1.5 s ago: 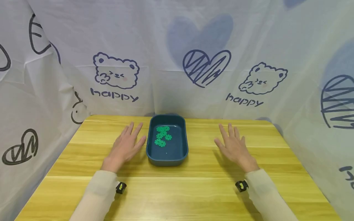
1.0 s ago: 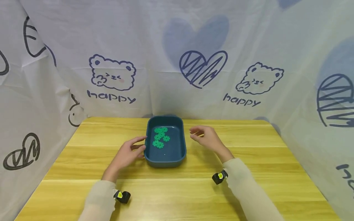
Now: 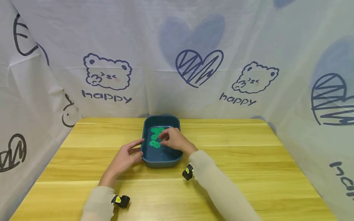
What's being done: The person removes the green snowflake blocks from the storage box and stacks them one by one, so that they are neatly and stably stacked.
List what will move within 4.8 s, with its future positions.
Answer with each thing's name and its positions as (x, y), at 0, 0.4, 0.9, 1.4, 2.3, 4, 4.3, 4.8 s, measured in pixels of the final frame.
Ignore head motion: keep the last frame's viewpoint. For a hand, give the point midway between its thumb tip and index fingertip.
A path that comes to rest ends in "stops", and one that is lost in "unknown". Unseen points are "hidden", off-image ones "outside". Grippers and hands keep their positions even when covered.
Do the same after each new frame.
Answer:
green snowflake block: (157, 145) (157, 145) (156, 146) (158, 148) (167, 139) (211, 150) (210, 153) (209, 156)
right hand: (160, 139) (156, 142) (155, 144) (156, 146) (165, 139) (206, 148) (205, 151) (205, 154)

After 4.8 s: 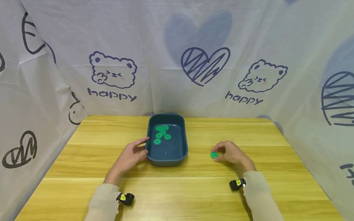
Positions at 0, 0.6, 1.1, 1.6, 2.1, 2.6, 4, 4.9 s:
right hand: (209, 153) (210, 154) (210, 154) (201, 141) (183, 134) (166, 135) (157, 141) (157, 144)

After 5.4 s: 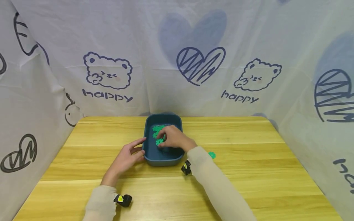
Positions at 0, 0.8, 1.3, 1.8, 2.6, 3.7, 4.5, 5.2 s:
green snowflake block: (159, 142) (173, 140) (186, 142) (195, 145) (211, 149) (211, 154) stops
right hand: (157, 141) (171, 139) (183, 141) (191, 144) (207, 148) (207, 151) stops

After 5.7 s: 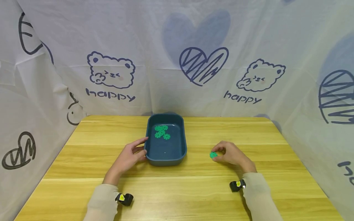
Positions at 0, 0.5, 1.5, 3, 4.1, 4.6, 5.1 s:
green snowflake block: (166, 137) (166, 137) (166, 137) (166, 137) (164, 142) (165, 145) (165, 147)
right hand: (209, 153) (209, 152) (184, 134) (163, 137) (163, 141) (165, 143) (163, 146)

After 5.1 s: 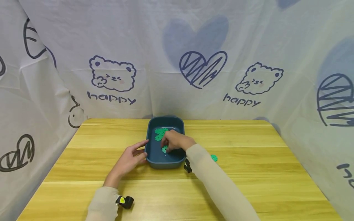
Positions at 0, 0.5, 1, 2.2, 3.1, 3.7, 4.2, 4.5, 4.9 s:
green snowflake block: (165, 149) (164, 151) (172, 158) (170, 157) (171, 146) (177, 144) (194, 144) (201, 147) (212, 153)
right hand: (163, 148) (162, 148) (166, 149) (170, 156) (168, 145) (174, 145) (189, 145) (196, 146) (206, 151)

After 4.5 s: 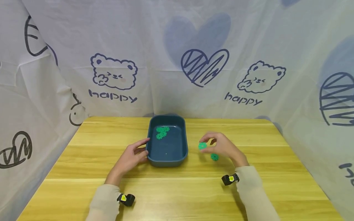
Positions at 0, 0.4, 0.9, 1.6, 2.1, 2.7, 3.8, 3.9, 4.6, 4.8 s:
green snowflake block: (202, 146) (213, 151) (215, 154) stops
right hand: (197, 145) (207, 150) (210, 152) (209, 153) (209, 154) (209, 154) (209, 154) (209, 154) (201, 141) (191, 134)

